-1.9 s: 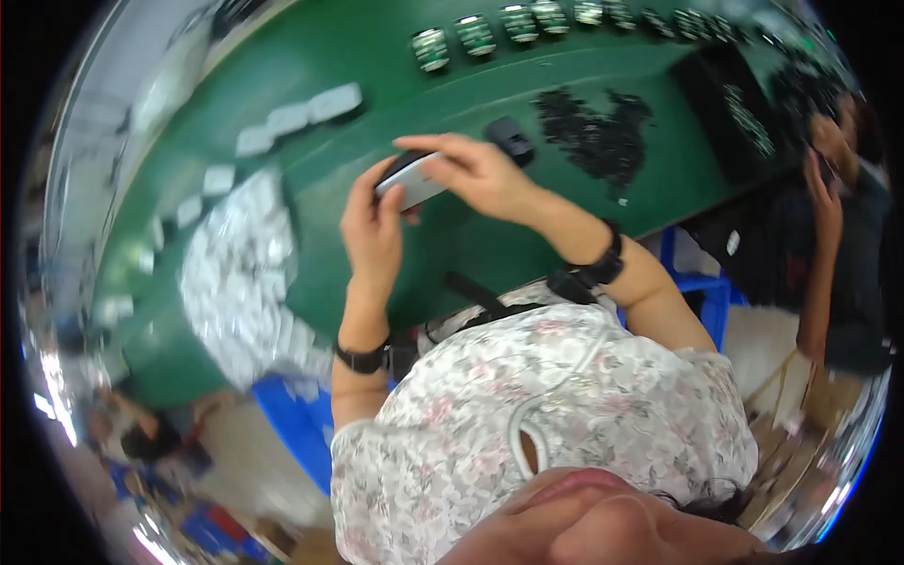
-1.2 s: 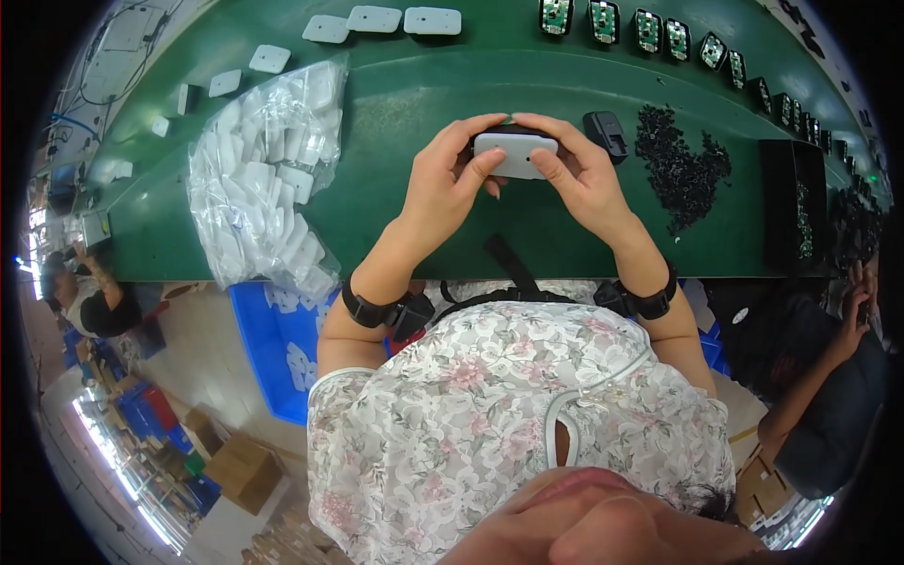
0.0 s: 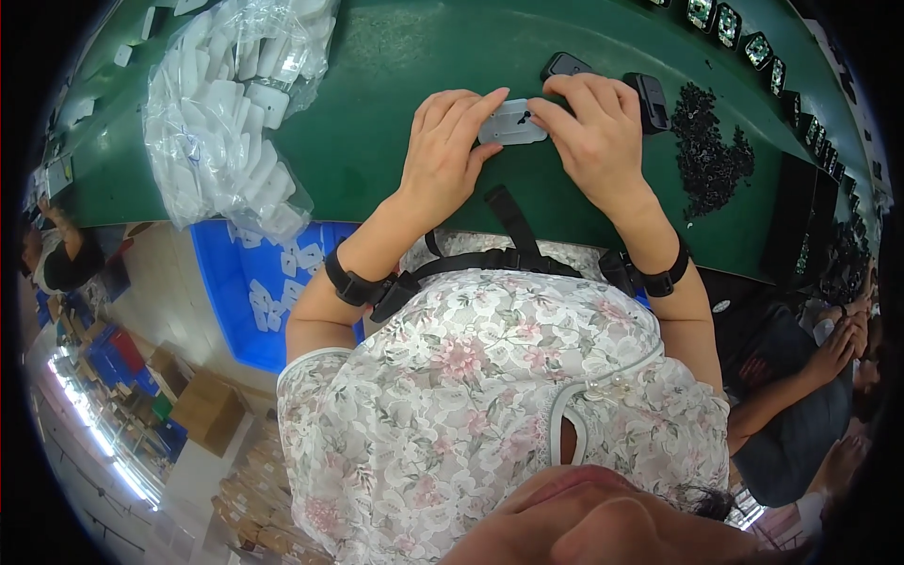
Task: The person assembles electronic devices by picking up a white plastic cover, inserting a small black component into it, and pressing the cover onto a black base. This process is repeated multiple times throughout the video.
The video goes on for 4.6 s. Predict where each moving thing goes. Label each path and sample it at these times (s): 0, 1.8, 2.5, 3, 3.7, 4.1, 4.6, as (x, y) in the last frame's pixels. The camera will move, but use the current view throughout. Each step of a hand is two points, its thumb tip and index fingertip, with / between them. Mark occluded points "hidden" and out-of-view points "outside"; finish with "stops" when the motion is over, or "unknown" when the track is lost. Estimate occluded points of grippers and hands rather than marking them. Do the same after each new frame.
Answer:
white plastic cover: (513, 123) (548, 99) (555, 92) (527, 103) (472, 70) (506, 42) (511, 33)
black base with circuit board: hidden hidden hidden hidden outside (590, 9) (503, 48)
small black button: (524, 117) (570, 98) hidden hidden hidden (506, 41) hidden
left hand: (489, 144)/(506, 91) (543, 98)/(544, 84) (546, 109)/(545, 101) (518, 107)/(522, 102) (483, 53)/(452, 15) (482, 61)/(494, 20) (446, 71)/(480, 32)
right hand: (545, 115)/(542, 100) (586, 111)/(592, 102) (560, 108)/(563, 105) (533, 112)/(555, 107) outside (597, 24)/outside (517, 59)/(498, 27)

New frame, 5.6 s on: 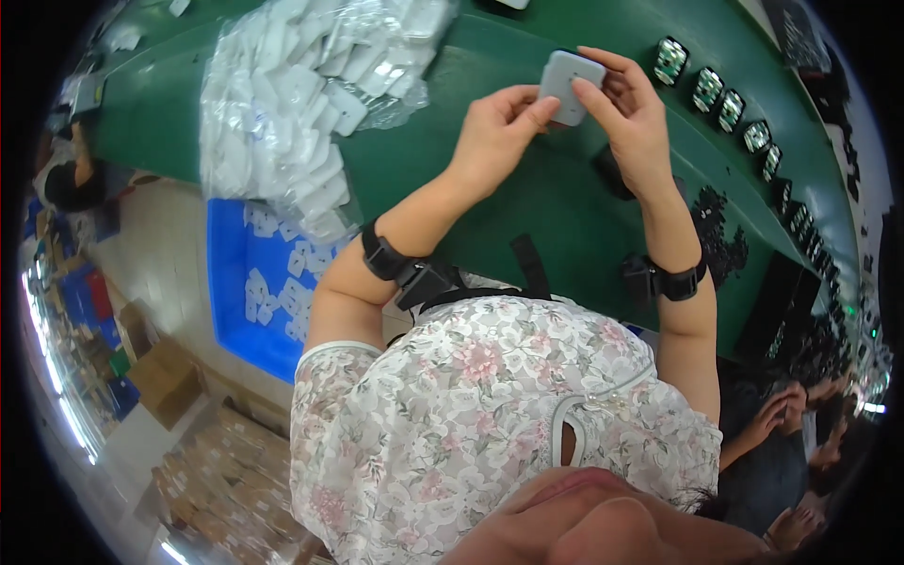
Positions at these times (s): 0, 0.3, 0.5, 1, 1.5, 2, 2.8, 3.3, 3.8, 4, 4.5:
white plastic cover: (571, 88) (579, 33) (591, 23) (578, 16) (521, 5) stops
black base with circuit board: (576, 59) (573, 47) (571, 40) (567, 27) (544, 22) stops
white plastic cover: hidden hidden hidden hidden hidden hidden (377, 80) (565, 126) (569, 120) (565, 123) (566, 143)
small black button: hidden hidden hidden hidden hidden (690, 167) (673, 153) (556, 125) (559, 131) hidden hidden
left hand: (557, 103)/(556, 96) (438, 90)/(432, 69) (339, 89)/(350, 57) (373, 62)/(365, 52) (350, 80)/(343, 64) (322, 82)/(321, 68) (356, 74)/(361, 51) (546, 127)/(554, 123) (554, 135)/(554, 128) (556, 136)/(548, 136) (554, 148)/(548, 141)
right hand: (579, 84)/(581, 50) (591, 24)/outside (591, 14)/outside outside (727, 167)/(731, 159) (690, 170)/(697, 165) (682, 158)/(681, 150) (571, 136)/(577, 131) (569, 139)/(574, 137) (564, 139)/(570, 136) (563, 154)/(582, 140)

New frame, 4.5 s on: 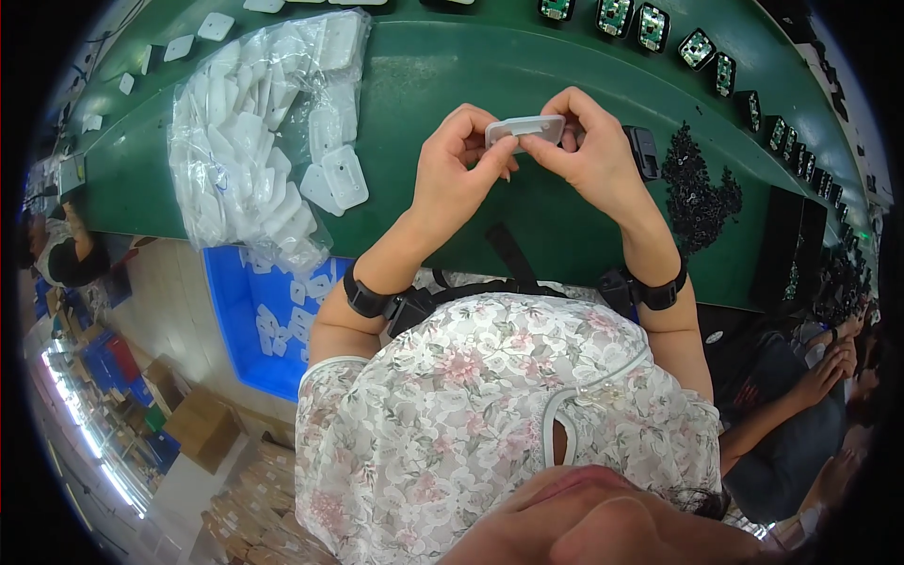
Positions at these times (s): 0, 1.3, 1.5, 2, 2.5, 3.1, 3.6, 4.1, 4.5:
white plastic cover: (524, 131) (495, 93) (488, 97) (493, 82) (498, 64) (507, 1) (477, 9) outside outside
black base with circuit board: (557, 6) (545, 60) (500, 83) (491, 100) (481, 45) (478, 32) (476, 25) (453, 11) (453, 11)
white plastic cover: hidden hidden hidden hidden hidden hidden (316, 154) (282, 124) (399, 89)
left hand: (510, 140)/(504, 134) (468, 105)/(478, 69) (449, 105)/(468, 64) (455, 129)/(480, 91) (490, 84)/(483, 77) (333, 150)/(310, 135) (311, 152)/(287, 142) (276, 131)/(263, 113) (385, 98)/(363, 54)
right hand: (525, 142)/(543, 123) (569, 74)/(561, 41) (526, 94)/(508, 61) (523, 110)/(493, 86) (504, 67)/(496, 28) outside (470, 4)/outside (651, 39)/(654, 27) (722, 227)/(729, 221)

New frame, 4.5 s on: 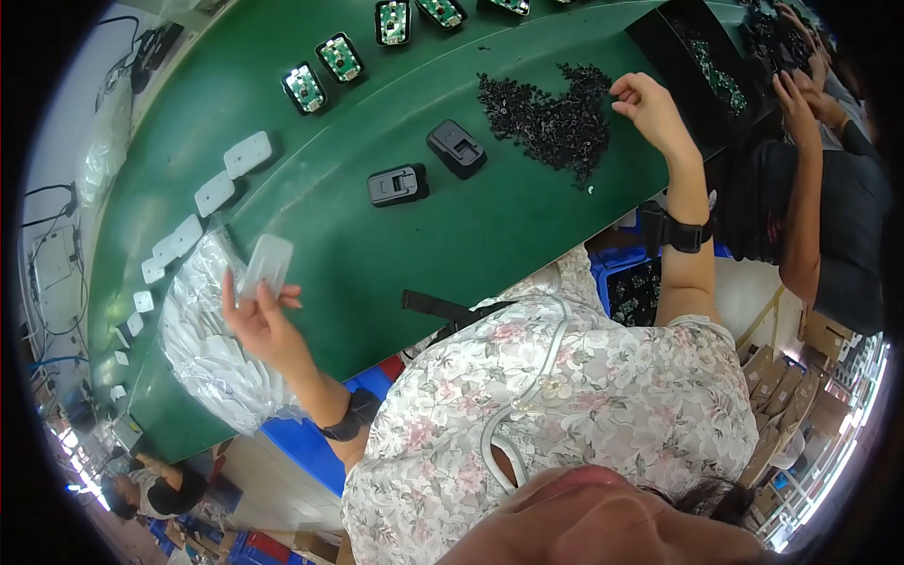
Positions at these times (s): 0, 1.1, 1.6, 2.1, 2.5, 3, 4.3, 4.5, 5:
white plastic cover: (266, 268) (362, 190) (352, 205) (347, 208) (351, 209) (346, 227) (327, 224) (339, 228) (316, 228)
small black button: hidden (439, 127) (372, 209) (351, 222) (353, 223) hidden (333, 230) (323, 231) (306, 232)
left hand: (261, 284)/(228, 267) (361, 213)/(365, 191) (360, 226)/(355, 209) (346, 227)/(332, 203) (354, 233)/(344, 228) (341, 240)/(340, 241) (323, 237)/(326, 237) (333, 240)/(331, 239) (283, 236)/(289, 227)
right hand: (617, 100)/(617, 89) (449, 131)/(438, 135) (381, 212)/(385, 212) (364, 210)/(363, 202) (366, 214)/(368, 207) (357, 226)/(350, 197) (347, 228)/(335, 212) (347, 227)/(338, 203) (271, 157)/(273, 135)

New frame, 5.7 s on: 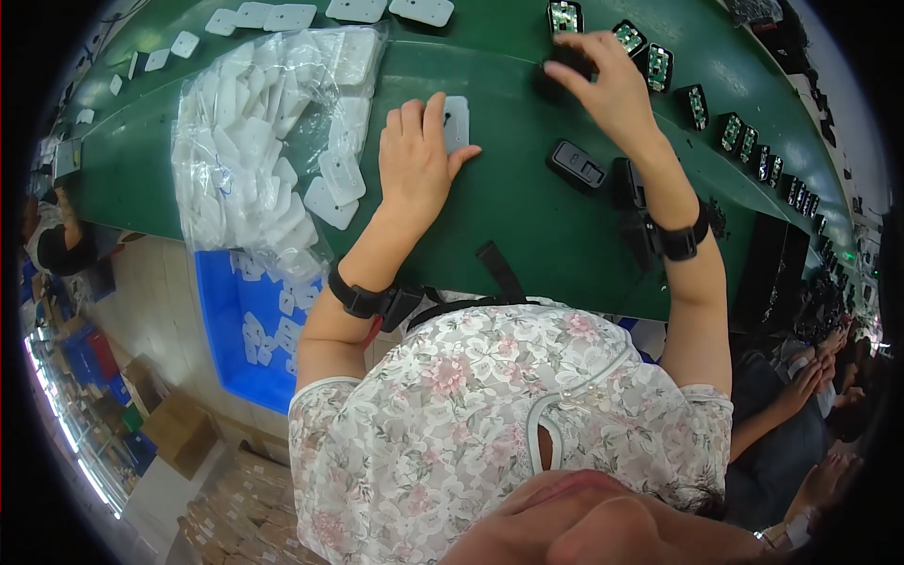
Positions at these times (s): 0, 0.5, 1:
white plastic cover: (452, 124) (483, 122) hidden
black base with circuit board: (569, 65) (498, 120) (473, 123)
left hand: (466, 142)/(442, 96) (444, 132)/(459, 89) (453, 151)/(471, 112)
right hand: (557, 67)/(566, 39) (514, 116)/(501, 86) (503, 132)/(483, 105)

